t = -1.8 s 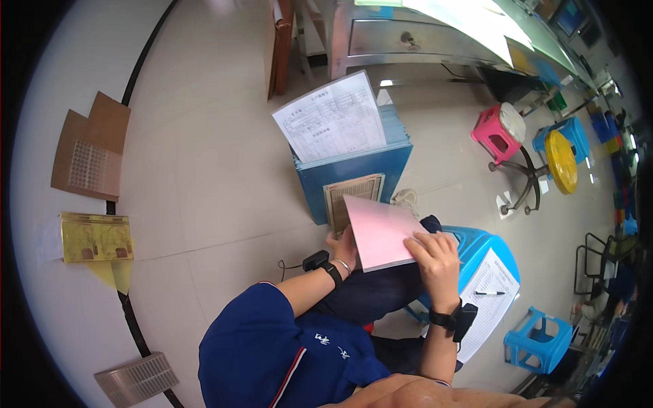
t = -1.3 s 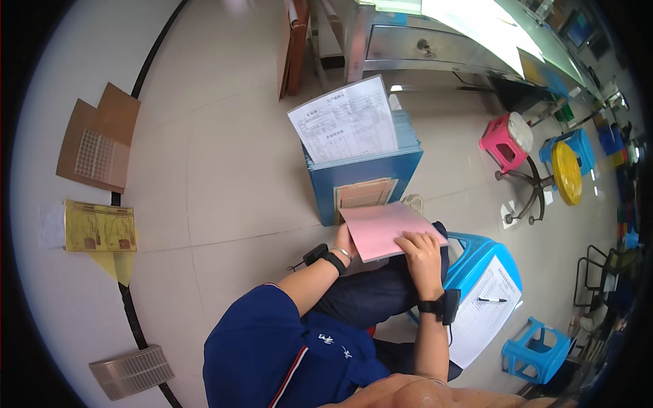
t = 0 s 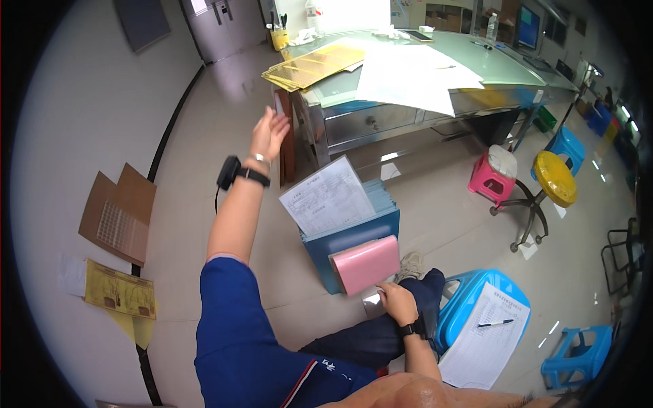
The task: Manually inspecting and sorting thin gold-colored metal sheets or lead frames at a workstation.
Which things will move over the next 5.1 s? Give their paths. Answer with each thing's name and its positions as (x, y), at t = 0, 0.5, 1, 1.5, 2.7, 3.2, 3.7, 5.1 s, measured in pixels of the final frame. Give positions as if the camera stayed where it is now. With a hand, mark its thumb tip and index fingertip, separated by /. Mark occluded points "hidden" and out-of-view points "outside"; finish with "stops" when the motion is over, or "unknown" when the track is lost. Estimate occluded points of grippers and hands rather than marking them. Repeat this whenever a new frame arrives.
pink printed form in plastic sleeve: hidden hidden (329, 62) (289, 79) (513, 358) (519, 359) (503, 362) (500, 357)
stack of gold patterned sheets: (314, 66) (316, 70) (279, 92) (252, 163) (420, 324) (409, 325) (410, 325) (404, 324)
gold patterned sheet: (314, 64) (316, 68) (276, 90) (244, 167) (418, 329) (409, 329) (409, 331) (404, 329)
left hand: (266, 108)/(276, 110) (287, 77)/(289, 76) (241, 103)/(245, 101) (208, 212)/(220, 202) (370, 311)/(378, 305) (359, 310)/(365, 303) (362, 299)/(369, 296) (357, 295)/(366, 299)
right hand: (382, 292)/(380, 286) (377, 291)/(375, 285) (378, 291)/(376, 285) (381, 292)/(378, 284) (521, 382)/(524, 373) (527, 390)/(532, 379) (516, 387)/(520, 379) (511, 383)/(514, 375)

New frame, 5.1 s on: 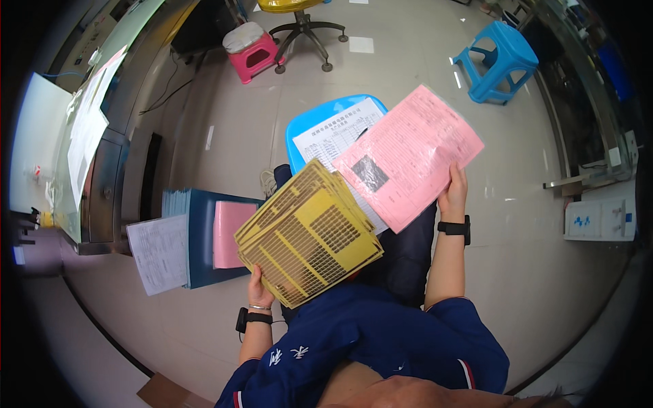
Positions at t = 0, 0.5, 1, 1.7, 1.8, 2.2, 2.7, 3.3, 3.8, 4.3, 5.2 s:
pink printed form in plastic sleeve: (410, 158) (405, 158) (399, 162) (390, 157) (390, 158) (388, 159) (409, 147) (416, 146) stops
stack of gold patterned sheets: (308, 234) (296, 222) (304, 214) (304, 219) (304, 219) (304, 219) (328, 198) (327, 190) (305, 156) stops
gold patterned sheet: (310, 240) (294, 227) (301, 222) (301, 226) (300, 226) (300, 225) (326, 204) (332, 196) (332, 201) (327, 199) (333, 201)
left hand: (254, 267)/(265, 258) (249, 270)/(259, 257) (248, 264)/(257, 253) (246, 266)/(256, 253) (246, 266)/(256, 253) (244, 262)/(256, 250) (257, 218)/(270, 211) (252, 221)/(257, 211) (270, 236)/(269, 223) stops
right hand: (454, 161)/(448, 151) (451, 158)/(447, 149) (440, 162)/(434, 156) (425, 165)/(421, 162) (424, 166)/(421, 163) (421, 172)/(419, 169) (436, 169)/(425, 175) (400, 206)/(403, 185) (392, 218)/(395, 192) (401, 209)/(404, 187) (411, 199)/(412, 182)

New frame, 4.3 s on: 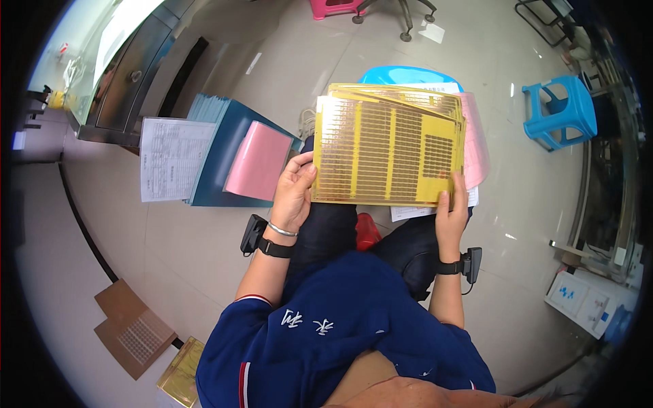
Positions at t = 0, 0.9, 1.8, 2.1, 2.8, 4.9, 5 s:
gold patterned sheet: (386, 152) (390, 156) (393, 159) (391, 159) (395, 184) (396, 175) (396, 176)
left hand: (314, 166)/(316, 155) (316, 165)/(317, 152) (299, 160)/(303, 156) (296, 159)/(302, 156) (310, 172)/(313, 158) (305, 162)/(313, 147) (304, 162)/(312, 146)
right hand: (447, 192)/(457, 173) (459, 187)/(465, 171) (473, 191)/(472, 177) (472, 192)/(471, 176) (483, 194)/(483, 184) (483, 191)/(484, 171) (483, 191)/(484, 171)

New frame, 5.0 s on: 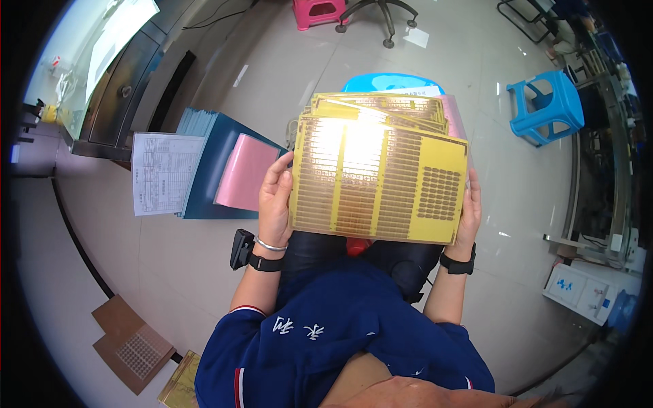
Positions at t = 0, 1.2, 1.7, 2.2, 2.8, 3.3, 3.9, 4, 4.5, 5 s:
gold patterned sheet: (379, 181) (369, 168) (367, 164) (371, 161) (376, 163) (377, 163) (372, 182) (372, 182) (370, 180) (308, 167)
left hand: (288, 171)/(295, 156) (276, 167)/(277, 151) (279, 166)/(299, 150) (282, 168)/(307, 163) (297, 179)/(311, 189) (285, 177)/(291, 166) (293, 182)/(292, 169) (293, 179)/(294, 166) (293, 176)/(298, 162) (255, 199)/(271, 179)
right hand: (468, 190)/(468, 171) (457, 187)/(449, 170) (461, 187)/(453, 172) (467, 188)/(459, 170) (470, 191)/(464, 173) (471, 194)/(466, 176) (471, 193)/(468, 183) (472, 192)/(469, 179) (473, 187)/(469, 171) (388, 180)/(384, 163)

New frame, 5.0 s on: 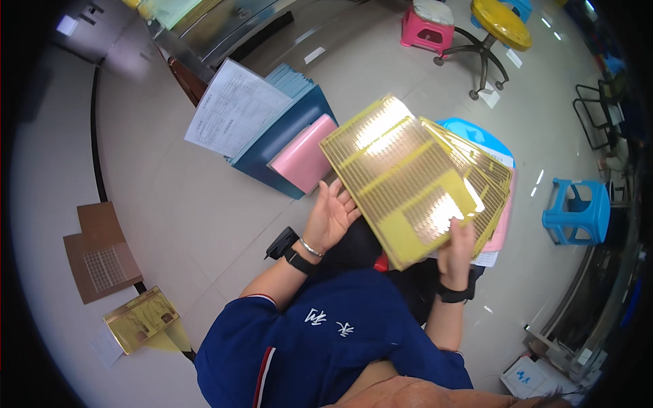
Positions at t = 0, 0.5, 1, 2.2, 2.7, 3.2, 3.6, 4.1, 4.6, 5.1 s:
gold patterned sheet: (402, 180) (325, 190) (317, 176) (337, 167) stops
gold patterned sheet: hidden (442, 188) (442, 188) (436, 185) (441, 197) (431, 243) (447, 202) stops
left hand: (328, 182)/(348, 171) (303, 207)/(308, 204) (293, 188)/(305, 185) (372, 164)/(378, 156) (364, 168)/(373, 160) (380, 188)/(383, 179) (373, 171)/(380, 168) (372, 172)/(378, 170) (382, 181)/(388, 188) (377, 177)/(383, 184)
right hand: (453, 220)/(453, 204) (386, 227)/(387, 202) (415, 227)/(413, 209) (468, 249)/(482, 236) (485, 260)/(493, 247) (495, 265)/(498, 257) (490, 264)/(493, 250) (491, 263)/(493, 249) (500, 266)/(499, 253) (500, 267)/(501, 253)

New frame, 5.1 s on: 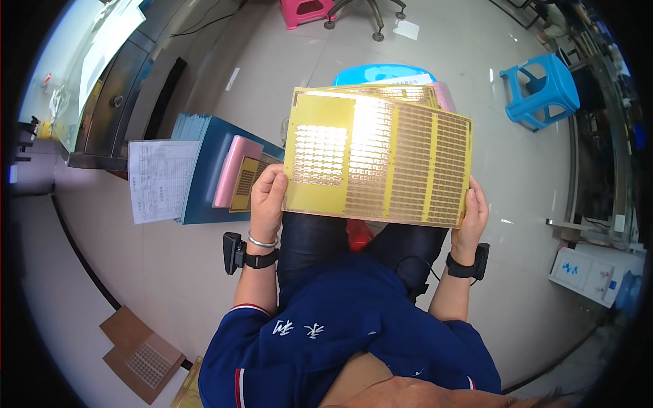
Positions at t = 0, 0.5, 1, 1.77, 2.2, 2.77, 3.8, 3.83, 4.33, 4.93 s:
gold patterned sheet: (377, 158) (381, 197) (384, 191) (382, 191) (365, 187) (350, 167) (360, 159) (360, 159) (371, 192) (374, 190)
left hand: (283, 174)/(294, 175) (298, 178)/(299, 162) (297, 179)/(298, 160) (282, 172)/(290, 156) (280, 175)/(275, 150) (267, 173)/(261, 152) (265, 172)/(280, 163) (267, 172)/(282, 163) (299, 185)/(296, 165) (290, 183)/(289, 161)
right hand: (469, 190)/(464, 175) (467, 189)/(470, 180) (468, 187)/(479, 167) (467, 186)/(474, 166) (444, 190)/(453, 171) (441, 189)/(429, 176) (451, 187)/(445, 172) (451, 187)/(446, 172) (459, 186)/(463, 179) (460, 189)/(462, 174)

